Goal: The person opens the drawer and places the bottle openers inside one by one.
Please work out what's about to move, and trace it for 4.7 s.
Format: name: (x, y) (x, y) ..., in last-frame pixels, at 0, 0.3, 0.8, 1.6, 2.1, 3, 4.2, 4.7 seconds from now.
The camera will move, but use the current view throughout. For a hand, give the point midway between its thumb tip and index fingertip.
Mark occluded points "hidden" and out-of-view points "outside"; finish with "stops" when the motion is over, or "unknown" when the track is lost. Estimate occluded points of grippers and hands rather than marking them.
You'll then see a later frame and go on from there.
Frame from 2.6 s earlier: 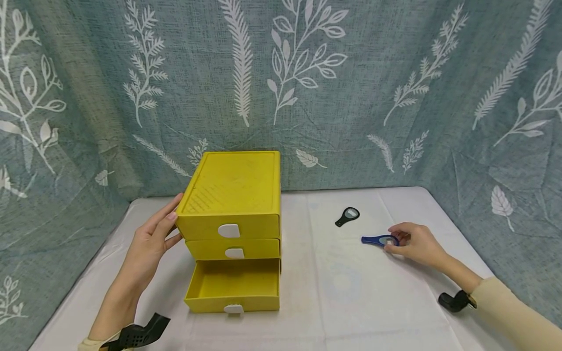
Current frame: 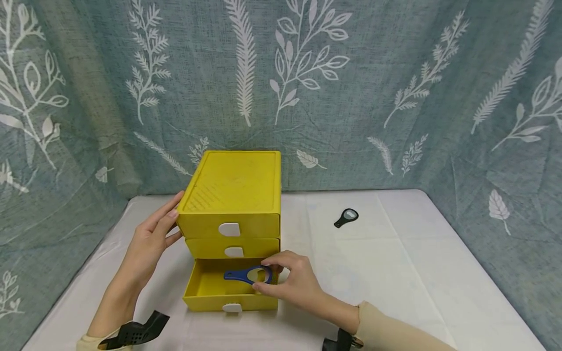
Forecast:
blue bottle opener: (249, 276) (243, 277) (248, 291) stops
black bottle opener: (347, 217) (347, 217) (347, 217) (347, 217) (346, 217) (340, 225) stops
right hand: (247, 274) (242, 272) (273, 260) (335, 206) (335, 211) (332, 219) (329, 225) (330, 224)

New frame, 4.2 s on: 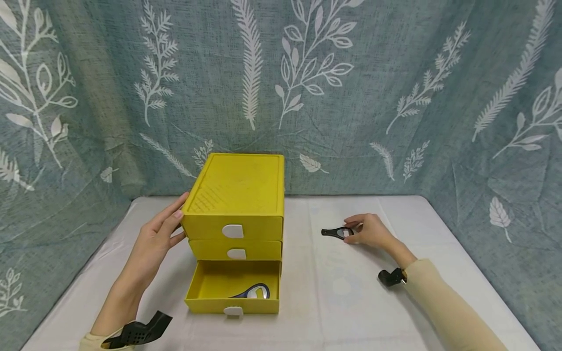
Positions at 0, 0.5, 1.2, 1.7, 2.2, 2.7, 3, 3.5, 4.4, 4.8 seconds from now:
black bottle opener: (339, 233) (340, 230) (313, 266) (263, 284) (252, 292) (255, 285) stops
yellow drawer with white handle: (234, 292) (234, 292) (234, 292) (234, 292) (234, 292) (234, 292) (234, 292) (234, 291) (235, 285) (237, 280)
right hand: (331, 229) (332, 228) (308, 261) (262, 280) (255, 279) (240, 310) (233, 310) (230, 308) (230, 294) (231, 287)

